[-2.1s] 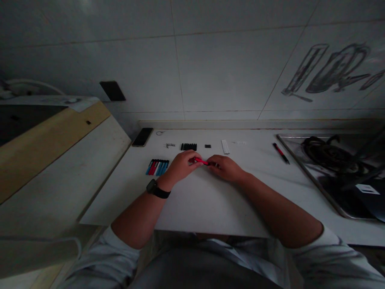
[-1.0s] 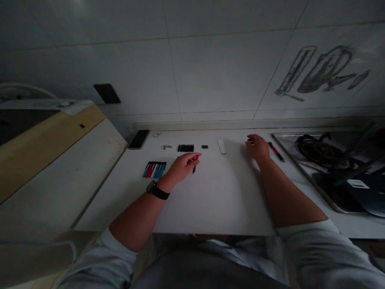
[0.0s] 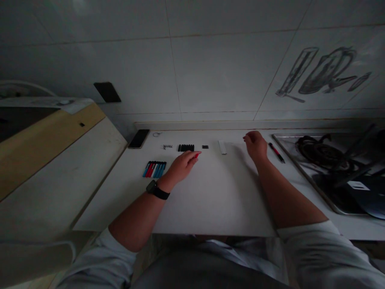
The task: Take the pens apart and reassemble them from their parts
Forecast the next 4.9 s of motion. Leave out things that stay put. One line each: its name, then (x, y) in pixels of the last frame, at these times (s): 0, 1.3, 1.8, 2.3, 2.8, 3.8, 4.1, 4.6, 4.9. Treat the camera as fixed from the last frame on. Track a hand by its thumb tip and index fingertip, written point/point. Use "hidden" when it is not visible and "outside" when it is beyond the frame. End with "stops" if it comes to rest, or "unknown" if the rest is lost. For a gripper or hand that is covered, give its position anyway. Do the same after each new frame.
red pen barrel: (197, 154) (204, 160) (209, 163) (206, 172) (212, 174) stops
black pen grip section: (193, 148) (193, 148) (193, 148) (193, 148) (193, 148) (193, 148) (195, 147) (208, 155) (206, 157)
left hand: (197, 159)/(202, 153) (203, 166)/(201, 161) (182, 149)/(182, 145) (166, 153)/(165, 146) (169, 155)/(170, 154) (183, 154)/(186, 151) (184, 153)/(186, 152) (194, 157)/(195, 155) (196, 157)/(197, 156)
right hand: (245, 138)/(245, 136) (207, 159)/(206, 157) (209, 165)/(207, 165) (206, 173)/(205, 172) (208, 163)/(206, 162) (199, 151)/(196, 151) (197, 149)/(195, 148) (207, 154)/(207, 153) (206, 158)/(206, 155)

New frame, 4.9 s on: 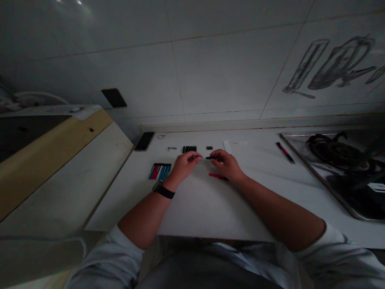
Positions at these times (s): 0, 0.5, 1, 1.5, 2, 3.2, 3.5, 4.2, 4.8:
black pen grip section: (211, 158) (209, 160) (209, 161) (209, 161) (207, 159) (207, 160) (207, 161) (205, 164) (204, 163)
left hand: (200, 158)/(201, 157) (202, 159)/(202, 161) (202, 160)/(201, 167) (202, 160)/(201, 167) (202, 161)/(202, 160) (201, 160)/(202, 162) (201, 160)/(201, 163) (204, 165)/(204, 166) (202, 164)/(203, 164)
right hand: (211, 160)/(210, 156) (209, 162)/(209, 159) (211, 163)/(208, 161) (211, 163)/(207, 161) (210, 164)/(208, 156) (210, 162)/(209, 161) (211, 162)/(209, 163) (212, 160)/(210, 157) (217, 151)/(214, 149)

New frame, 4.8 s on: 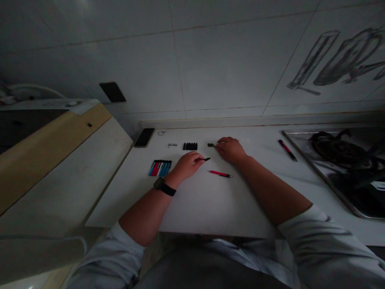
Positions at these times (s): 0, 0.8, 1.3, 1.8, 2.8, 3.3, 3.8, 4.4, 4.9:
thin white ink refill: hidden hidden hidden hidden hidden hidden hidden (230, 151) (216, 156)
right hand: (218, 148)/(215, 146) (218, 150)/(217, 151) (220, 146)/(221, 147) (212, 155)/(213, 154) (237, 150)/(233, 148) (237, 153)/(234, 152) unknown

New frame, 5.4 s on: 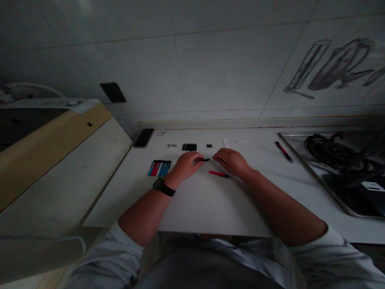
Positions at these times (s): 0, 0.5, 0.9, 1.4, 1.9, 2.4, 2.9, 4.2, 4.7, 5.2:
red pen barrel: (219, 174) (219, 174) (215, 173) (221, 153) (222, 152) (216, 160) stops
black pen grip section: (205, 160) (206, 162) (200, 154) (199, 153) (201, 155) (205, 160) stops
left hand: (204, 162)/(204, 161) (204, 163)/(205, 162) (197, 156)/(199, 155) (197, 155)/(199, 153) (198, 157)/(199, 155) (203, 160)/(204, 160) (200, 158)/(200, 163) (202, 159)/(201, 156) stops
right hand: (216, 159)/(213, 161) (215, 163)/(208, 157) (214, 169)/(216, 170) (218, 154)/(217, 154) (219, 152)/(218, 153) (215, 160)/(212, 160) stops

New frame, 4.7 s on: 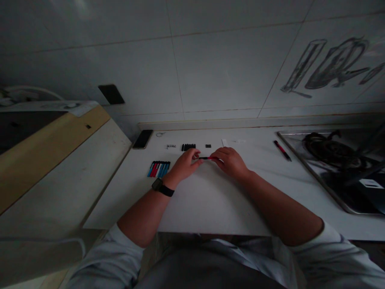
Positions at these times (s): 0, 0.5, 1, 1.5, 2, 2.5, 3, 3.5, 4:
red pen barrel: (215, 159) (215, 159) (214, 159) (214, 160) (209, 152) (223, 152) (229, 149) (230, 148) (255, 135)
black pen grip section: (203, 158) (204, 158) (204, 159) (204, 159) (201, 154) (219, 161) (224, 158) (226, 157) (249, 143)
silver pen tip: hidden hidden hidden hidden hidden (216, 168) (222, 164) (223, 163) (244, 149)
left hand: (201, 160)/(200, 155) (201, 159)/(200, 158) (201, 158)/(201, 161) (201, 159)/(200, 162) (199, 156)/(198, 157) (205, 161)/(205, 164) (204, 161)/(204, 165) (205, 164)/(205, 168) (206, 165)/(205, 168)
right hand: (212, 159)/(211, 158) (213, 159)/(210, 159) (212, 160)/(210, 159) (212, 159)/(209, 160) (216, 152)/(216, 148) (226, 142)/(229, 138) (233, 138)/(235, 136) (234, 138)/(236, 135) (262, 125)/(266, 121)

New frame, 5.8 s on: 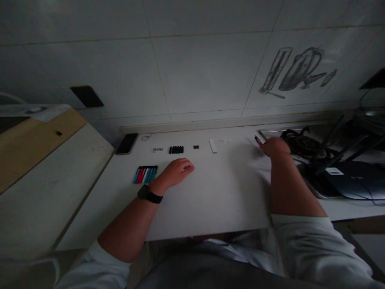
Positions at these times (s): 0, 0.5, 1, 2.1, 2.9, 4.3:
blue pen barrel: (154, 173) (154, 173) (154, 173) (154, 173) (154, 173) (193, 164)
left hand: (194, 167)/(193, 171) (194, 168)/(194, 171) (195, 168)/(194, 171) (195, 169)/(194, 172) (159, 160)/(157, 162) (192, 167)/(192, 164)

